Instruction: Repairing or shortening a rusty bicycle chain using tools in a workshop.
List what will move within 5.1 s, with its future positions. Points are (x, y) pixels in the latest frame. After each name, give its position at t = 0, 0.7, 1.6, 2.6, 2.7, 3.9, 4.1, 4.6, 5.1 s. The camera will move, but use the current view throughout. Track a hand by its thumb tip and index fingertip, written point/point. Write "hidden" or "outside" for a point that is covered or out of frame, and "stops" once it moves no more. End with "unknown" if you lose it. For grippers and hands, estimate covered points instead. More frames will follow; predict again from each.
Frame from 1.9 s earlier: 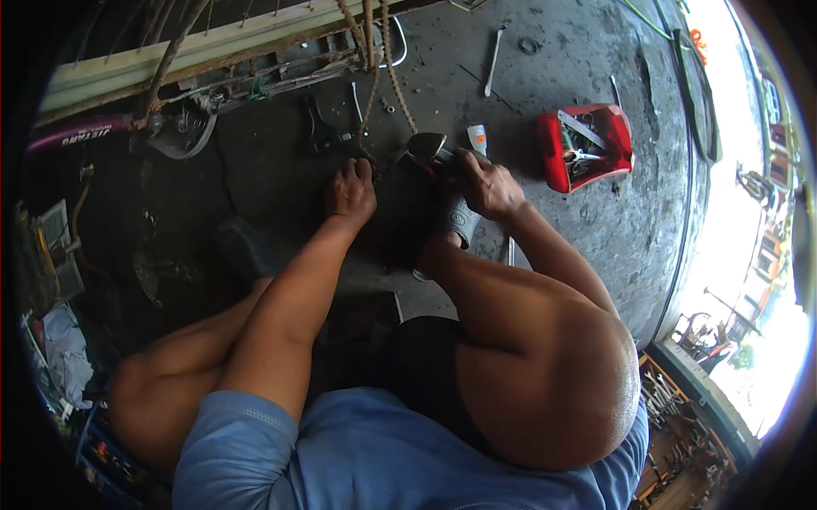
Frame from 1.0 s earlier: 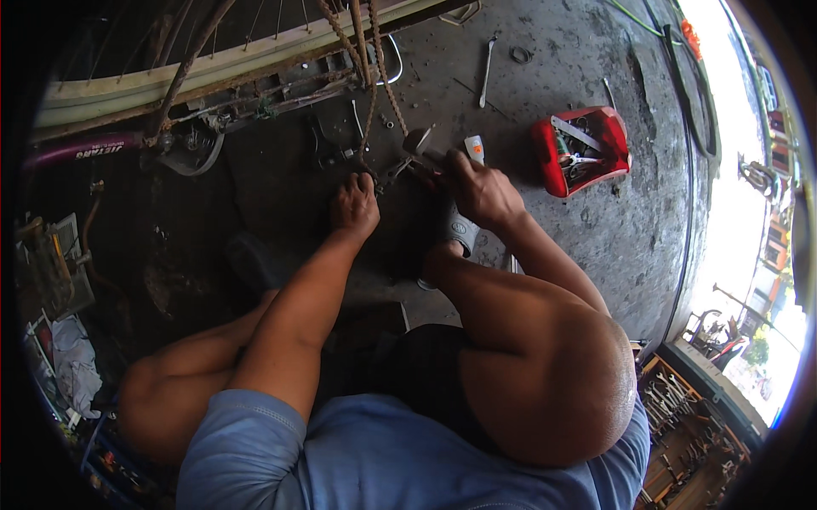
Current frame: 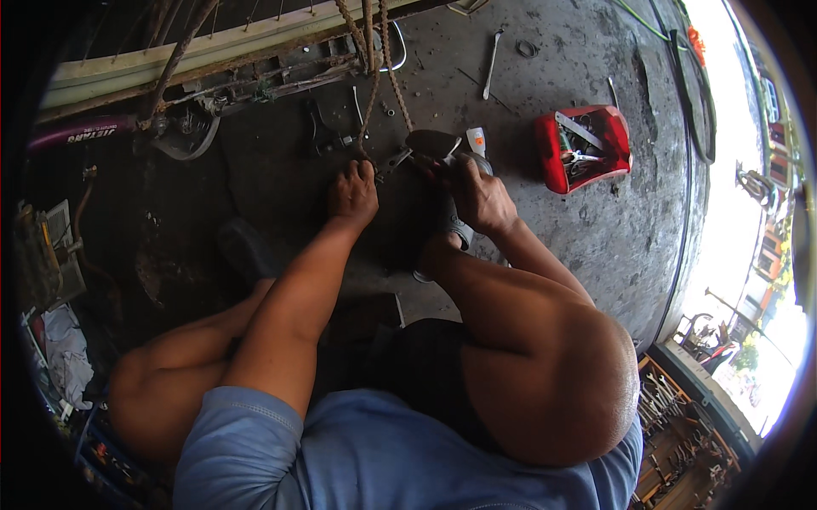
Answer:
steel hammer with dark handle: (442, 154) (443, 148) (434, 152) (440, 159) (431, 162) (513, 230) (512, 233) (513, 232) (531, 234)
rusty bicycle chain: (368, 119) (368, 119) (368, 119) (368, 119) (368, 119) (368, 119) (368, 119) (368, 135) (415, 133)
dark-handled needle-nose pliers: (375, 173) (374, 174) (372, 173) (376, 171) (374, 172) (335, 196) (324, 196) (332, 196) (340, 196)
left hand: (364, 180)/(363, 163) (363, 180)/(362, 167) (361, 179)/(360, 166) (363, 177)/(363, 165) (363, 178)/(363, 166) (337, 202)/(331, 180) (329, 199)/(320, 179) (363, 179)/(352, 155) (403, 163)/(408, 152)
right hand: (451, 183)/(459, 156) (448, 181)/(457, 155) (440, 192)/(449, 163) (446, 180)/(454, 165) (444, 190)/(449, 166) (502, 243)/(518, 234) (504, 251)/(521, 240) (504, 235)/(529, 221) (464, 199)/(471, 174)

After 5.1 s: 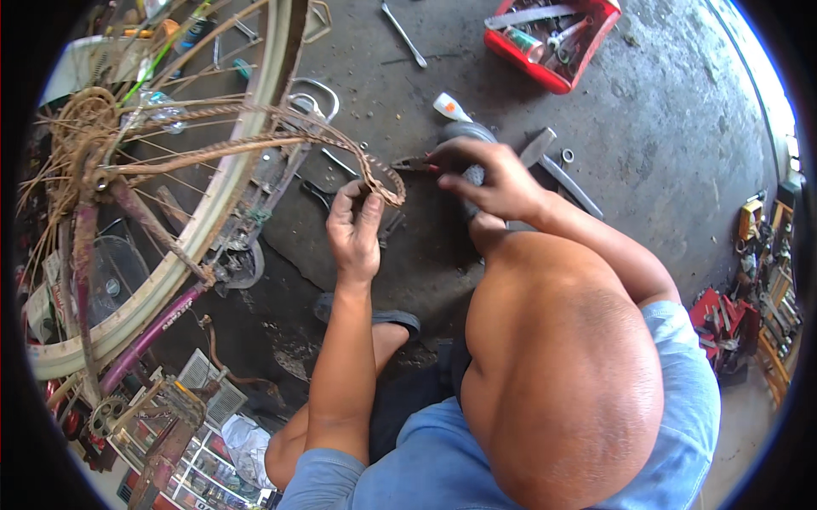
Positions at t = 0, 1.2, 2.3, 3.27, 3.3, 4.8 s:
rusty bicycle chain: (366, 166) (355, 177) (352, 189) (290, 157) (287, 156) (262, 173)
dark-handled needle-nose pliers: (392, 226) (392, 226) (392, 226) (392, 226) (392, 226) (423, 191)
left hand: (375, 197)/(375, 184) (374, 207)/(376, 210) (379, 229)/(386, 240) (264, 216)/(267, 183) (267, 213)/(266, 175) (347, 222)/(289, 167)
right hand: (451, 185)/(441, 158) (391, 202)/(400, 199) (397, 218)/(405, 211) (425, 166)/(411, 152) (420, 190)/(403, 180) (432, 201)/(402, 175)

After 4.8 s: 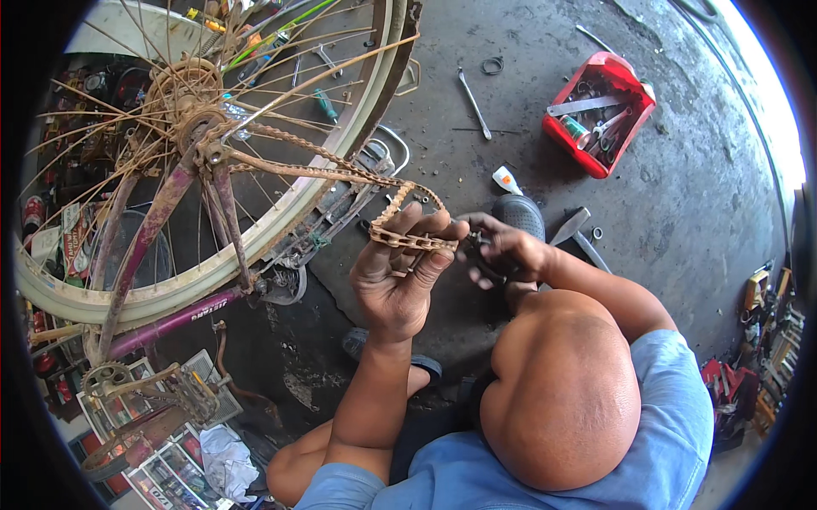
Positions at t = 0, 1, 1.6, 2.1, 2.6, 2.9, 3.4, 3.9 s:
rusty bicycle chain: (396, 204) (407, 195) (391, 189) (381, 207) (372, 216) (368, 217) (376, 207) (373, 205)
dark-handled needle-nose pliers: (479, 249) (501, 240) (494, 299) (442, 278) (451, 280) stops
small metal punch pin: hidden (454, 226) (457, 314) hidden hidden hidden hidden hidden
left hand: (445, 259)/(414, 206) (458, 215)/(446, 172) (402, 214)/(415, 192) (413, 233)/(398, 183) (366, 232)/(378, 190) (366, 231)/(368, 190) (380, 237)/(380, 204) (380, 232)/(385, 208)
right hand: (486, 258)/(461, 232) (529, 276)/(496, 240) (538, 293)/(514, 271) (468, 275)/(452, 262) (424, 262)/(430, 212) (418, 262)/(426, 239) (426, 249)/(429, 230) (426, 251)/(437, 236)

